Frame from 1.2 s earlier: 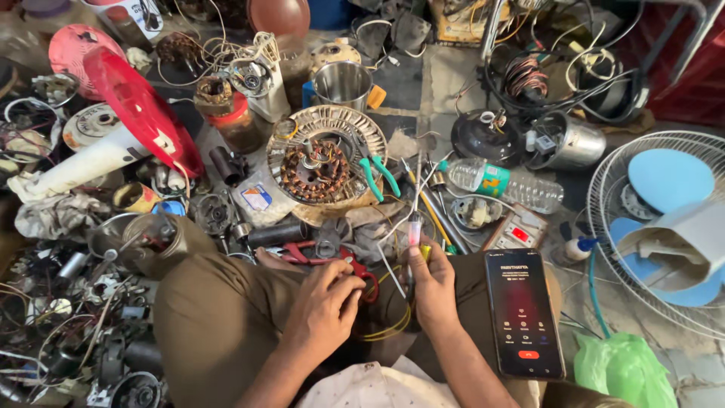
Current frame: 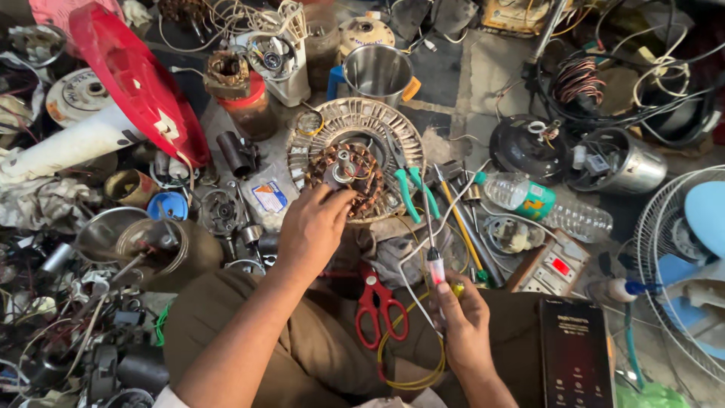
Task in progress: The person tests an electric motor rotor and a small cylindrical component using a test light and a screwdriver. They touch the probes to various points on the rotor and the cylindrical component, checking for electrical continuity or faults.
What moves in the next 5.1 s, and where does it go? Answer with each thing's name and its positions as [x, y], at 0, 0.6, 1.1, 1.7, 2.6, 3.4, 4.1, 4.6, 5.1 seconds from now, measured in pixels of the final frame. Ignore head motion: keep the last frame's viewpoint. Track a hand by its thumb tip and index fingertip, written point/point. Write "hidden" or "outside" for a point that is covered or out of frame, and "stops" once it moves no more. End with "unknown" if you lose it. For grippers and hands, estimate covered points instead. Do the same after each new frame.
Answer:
soldering iron with clear red-glowing handle: [436, 272] [444, 274] [449, 255] [456, 255] stops
left hand: [348, 208]/[352, 194] [357, 199]/[356, 193] [363, 199]/[361, 192] stops
right hand: [442, 286]/[435, 276] [454, 297]/[462, 279] [466, 282]/[466, 256] [475, 287]/[475, 255] [475, 286]/[472, 255] [473, 290]/[472, 258] [470, 289]/[468, 256] [472, 291]/[467, 255] [475, 290]/[478, 256]

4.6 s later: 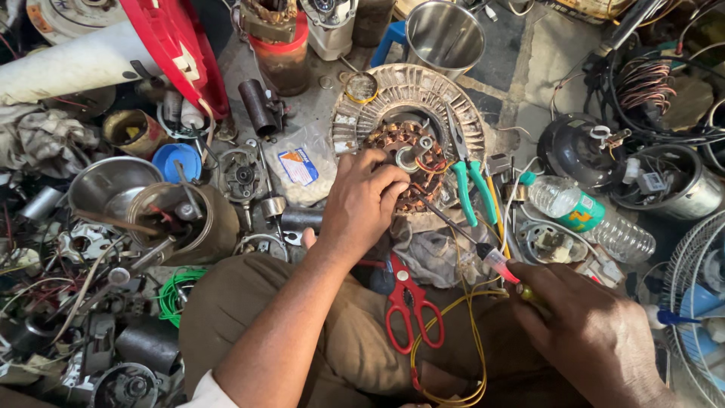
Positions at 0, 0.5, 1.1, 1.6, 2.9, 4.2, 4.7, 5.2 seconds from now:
soldering iron with clear red-glowing handle: [497, 263] [500, 262] [503, 261] [505, 263] [505, 265] [516, 269] [501, 274] [492, 270]
left hand: [405, 187]/[404, 179] [406, 186]/[405, 178] [406, 185]/[405, 176] [406, 184]/[404, 177] [408, 202]/[407, 194] [406, 206]/[387, 193] [395, 202]/[385, 188] [400, 207]/[382, 195]
right hand: [512, 303]/[514, 266] [514, 302]/[524, 269] [519, 299]/[522, 263] [518, 302]/[527, 273] [520, 304]/[527, 272] [533, 305]/[540, 274] [522, 314]/[526, 281] [507, 304]/[514, 274]

